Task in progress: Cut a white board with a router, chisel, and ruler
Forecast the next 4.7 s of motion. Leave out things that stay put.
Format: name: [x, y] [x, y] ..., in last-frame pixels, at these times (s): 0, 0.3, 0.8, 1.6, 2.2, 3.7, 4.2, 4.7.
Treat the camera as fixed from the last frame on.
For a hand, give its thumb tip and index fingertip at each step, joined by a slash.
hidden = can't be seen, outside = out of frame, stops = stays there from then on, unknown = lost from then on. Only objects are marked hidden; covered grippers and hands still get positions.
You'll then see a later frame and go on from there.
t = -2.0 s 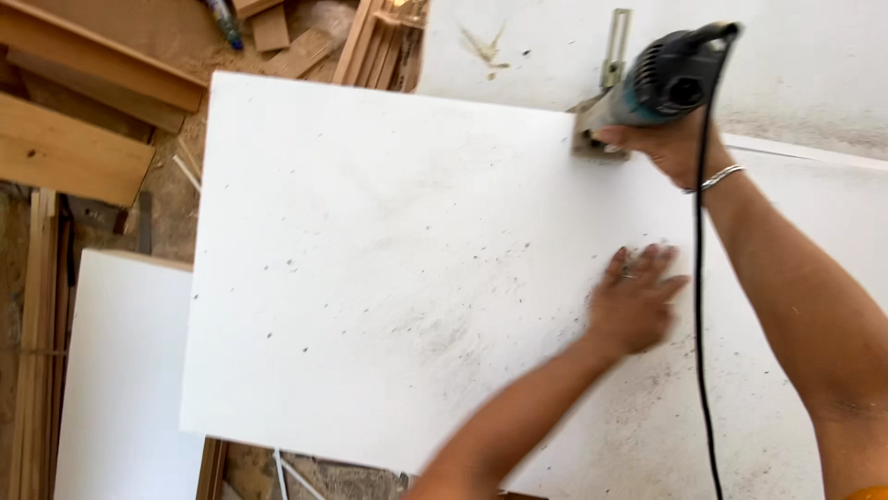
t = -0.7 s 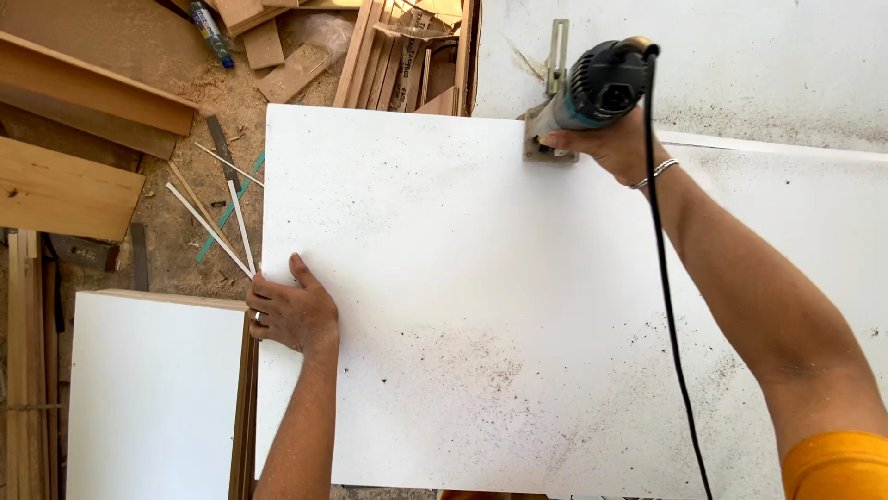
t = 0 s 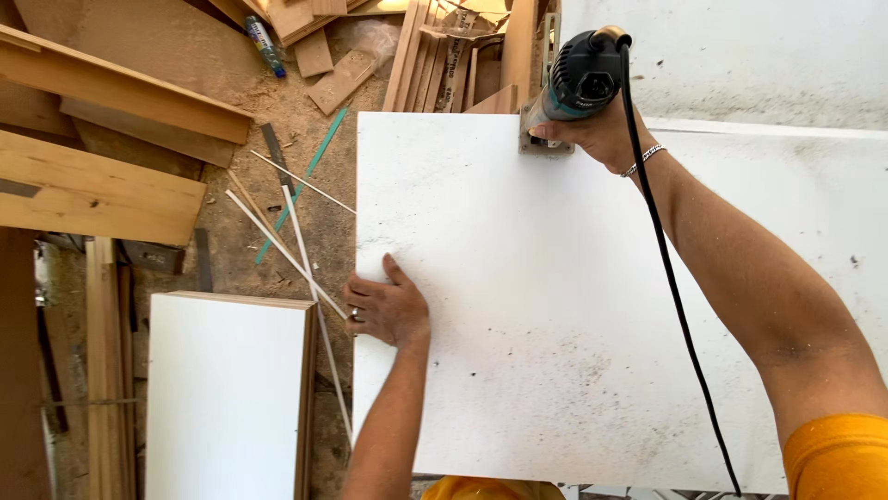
teal and black corded trim router: [572, 86] [518, 85] [434, 87] [329, 86] [246, 217] hidden hidden hidden
left hand: [386, 256]/[351, 275] [386, 258]/[353, 277] [391, 259]/[354, 278] [390, 266]/[352, 285] [319, 310]/[315, 273] outside outside outside
right hand: [535, 132]/[549, 96] [485, 133]/[501, 103] [403, 136]/[433, 98] [304, 134]/[336, 101] [168, 276]/[242, 148] unknown

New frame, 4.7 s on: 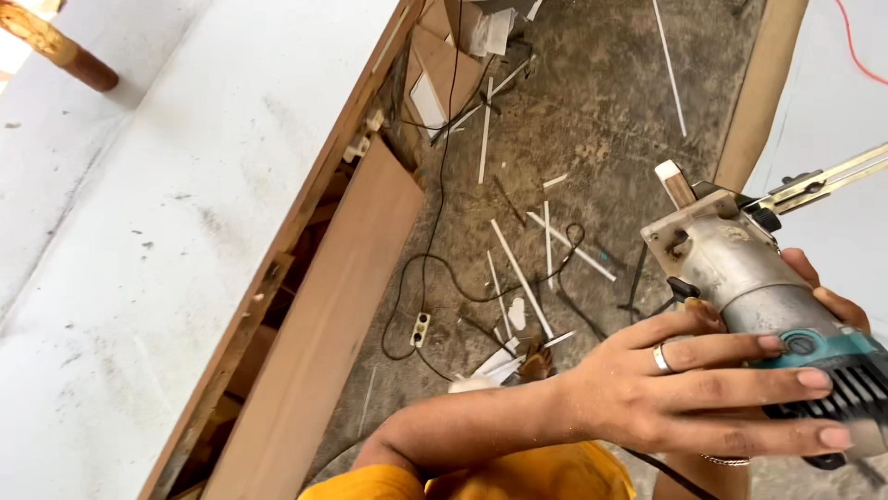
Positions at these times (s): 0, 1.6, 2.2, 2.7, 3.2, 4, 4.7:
teal and black corded trim router: [770, 306] outside outside outside outside outside hidden
left hand: [782, 407]/[826, 430] [482, 4]/[505, 17] outside outside outside outside outside/[489, 2]
right hand: [810, 270]/[740, 301] outside outside outside outside outside outside

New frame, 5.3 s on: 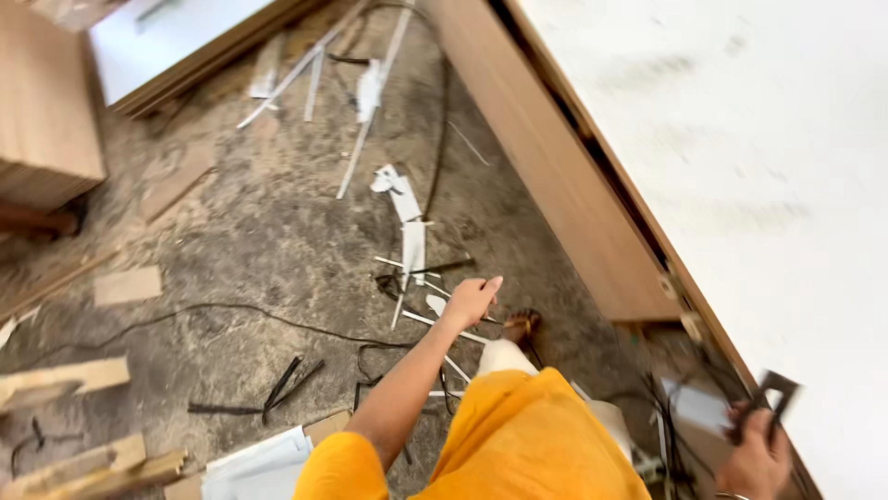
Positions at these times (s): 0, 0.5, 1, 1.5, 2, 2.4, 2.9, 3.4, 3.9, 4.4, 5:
dark slotted chisel blade: [767, 403] [809, 339] [853, 273] outside [866, 157] [886, 155] [872, 160] outside [743, 324] [677, 394] [638, 475]
left hand: [502, 279]/[495, 304] [598, 228]/[577, 204] [724, 159]/[748, 104] [847, 183]/[878, 146] [855, 156]/[868, 120] [854, 157]/[871, 123] [855, 157]/[877, 126] [848, 154]/[871, 134] [837, 145]/[861, 140] [855, 148]/[852, 142] outside/[884, 143]

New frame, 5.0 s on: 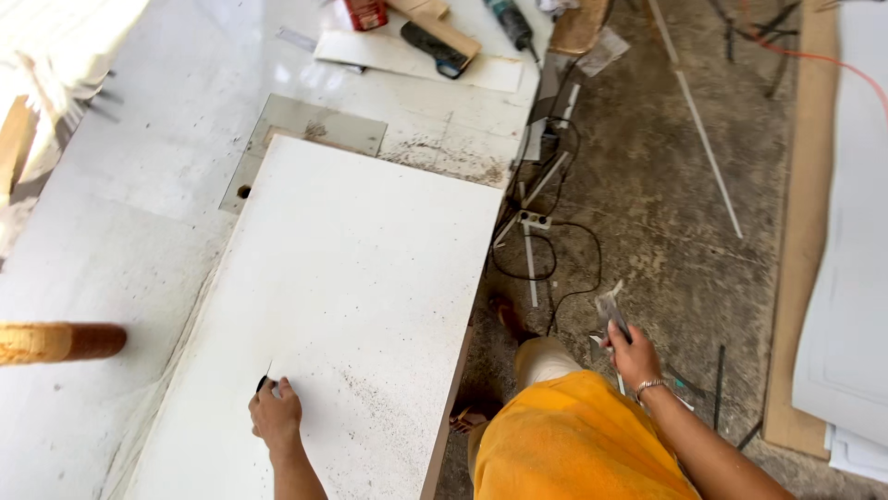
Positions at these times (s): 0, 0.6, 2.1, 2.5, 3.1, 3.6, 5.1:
dark slotted chisel blade: [615, 317] [461, 155] hidden [413, 140] stops
steel square ruler with red handle: hidden hidden hidden [378, 87] [409, 138] [534, 284] [445, 467]
left hand: [281, 380]/[274, 382] [394, 347]/[360, 373] unknown
right hand: [610, 323]/[604, 342] [473, 158]/[474, 135] [656, 224]/[649, 237] [578, 197]/[607, 214] [653, 104]/[648, 126] [597, 300]/[580, 291] outside/[515, 488]

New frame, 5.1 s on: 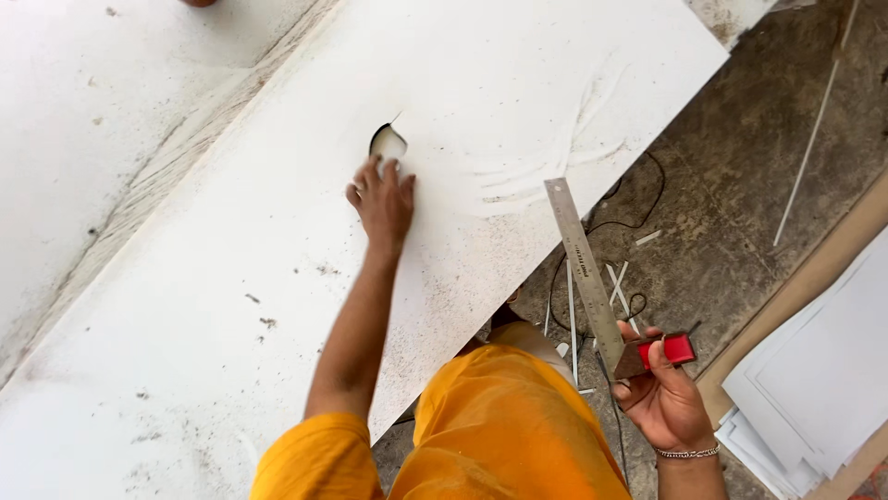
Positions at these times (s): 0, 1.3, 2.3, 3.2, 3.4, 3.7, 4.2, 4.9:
steel square ruler with red handle: [594, 289] [460, 95] [476, 82] [447, 250] [430, 235] [393, 184] [411, 180] [392, 186]
left hand: [412, 180]/[395, 160] [398, 173]/[402, 167] [408, 158]/[414, 151] [453, 284]/[439, 256] [461, 329]/[439, 266] [379, 233]/[376, 223] [393, 235]/[392, 216] [366, 247]/[366, 224]
right hand: [656, 346]/[652, 334] [509, 40]/[492, 57] [526, 47]/[513, 47] [454, 180]/[460, 206] [431, 163]/[434, 182] [442, 127]/[435, 115] [450, 126]/[446, 128] [452, 126]/[449, 135]

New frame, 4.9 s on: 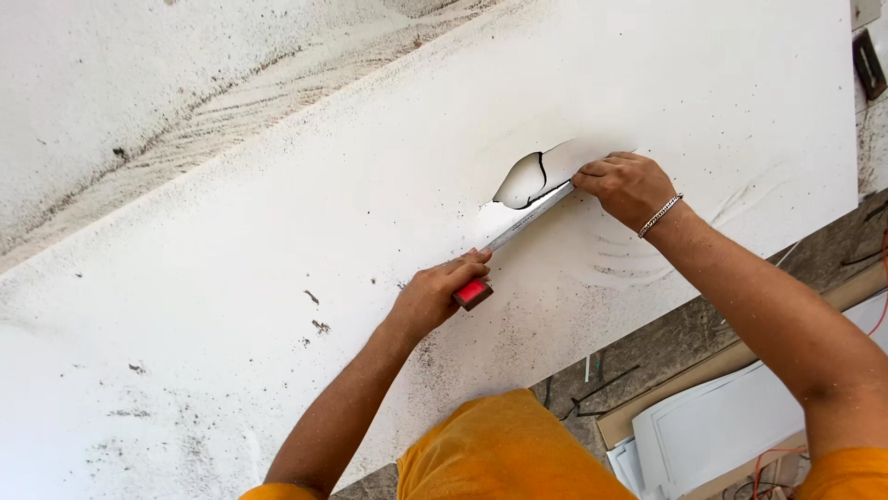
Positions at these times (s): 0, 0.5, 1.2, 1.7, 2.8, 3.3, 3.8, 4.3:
steel square ruler with red handle: [516, 229] [499, 240] [509, 353] [702, 407] [798, 255] [766, 303] [802, 294] [794, 388]
left hand: [468, 291]/[486, 272] [448, 304]/[467, 290] [486, 394]/[479, 372] [555, 197]/[544, 189] [550, 195]/[538, 182] [557, 190]/[544, 185] [531, 198]/[528, 188] [557, 190]/[532, 189]
right hand: [592, 176]/[582, 183] [567, 191]/[559, 195] [526, 341]/[535, 283] [682, 436]/[693, 444] [807, 278]/[809, 259] [771, 329]/[770, 311] [796, 324]/[792, 316] [774, 420]/[776, 426]

